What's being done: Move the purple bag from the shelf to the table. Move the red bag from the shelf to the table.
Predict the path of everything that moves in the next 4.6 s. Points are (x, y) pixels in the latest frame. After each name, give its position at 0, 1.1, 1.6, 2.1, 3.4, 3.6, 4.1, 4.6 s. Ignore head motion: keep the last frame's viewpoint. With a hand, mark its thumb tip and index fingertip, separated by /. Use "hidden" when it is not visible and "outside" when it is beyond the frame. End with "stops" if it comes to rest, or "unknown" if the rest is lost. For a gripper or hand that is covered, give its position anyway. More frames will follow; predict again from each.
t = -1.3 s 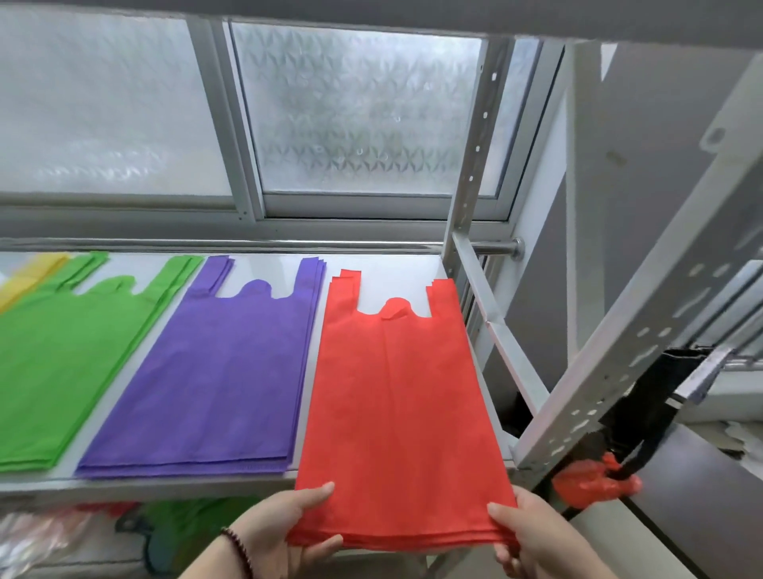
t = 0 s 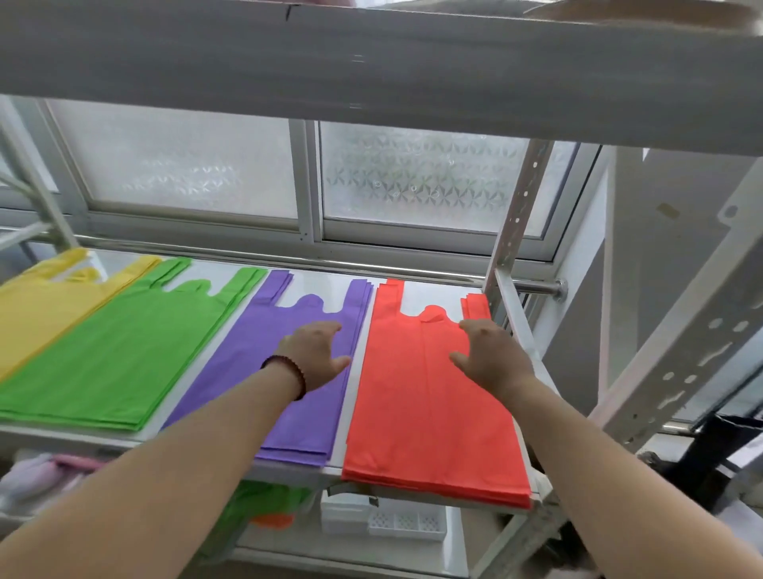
left hand: (348, 356)/(335, 321) outside outside outside outside outside outside outside
right hand: (452, 352)/(462, 326) outside outside outside outside outside outside outside

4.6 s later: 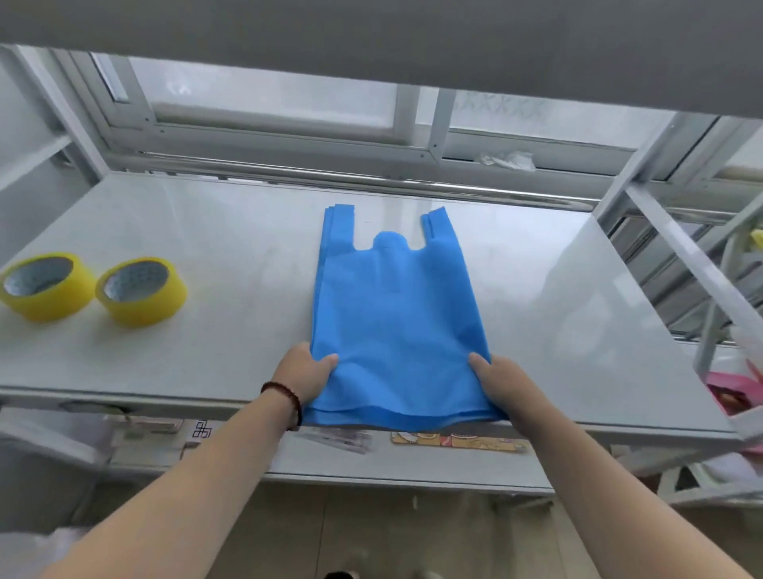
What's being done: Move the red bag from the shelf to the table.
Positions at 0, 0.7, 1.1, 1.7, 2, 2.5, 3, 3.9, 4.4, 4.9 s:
stack of blue bags: (396, 327) (426, 331) (427, 316) (427, 318) (425, 318) (427, 311) (445, 352) (433, 359) (442, 357) (445, 358)
left hand: (334, 356)/(326, 356) (375, 403)/(373, 409) (364, 408)/(351, 359) (400, 396)/(379, 406) (386, 426)/(357, 356) (391, 356)/(331, 343) (399, 395)/(400, 410) (401, 257)/(363, 248) (379, 348)/(356, 368) (402, 422)/(388, 432)
right hand: (471, 356)/(465, 375) (498, 400)/(495, 403) (482, 413)/(486, 369) (479, 408)/(486, 419) (476, 430)/(493, 364) (488, 354)/(505, 357) (530, 397)/(515, 412) (469, 262)/(498, 267) (514, 352)/(526, 358) (536, 435)/(536, 437)

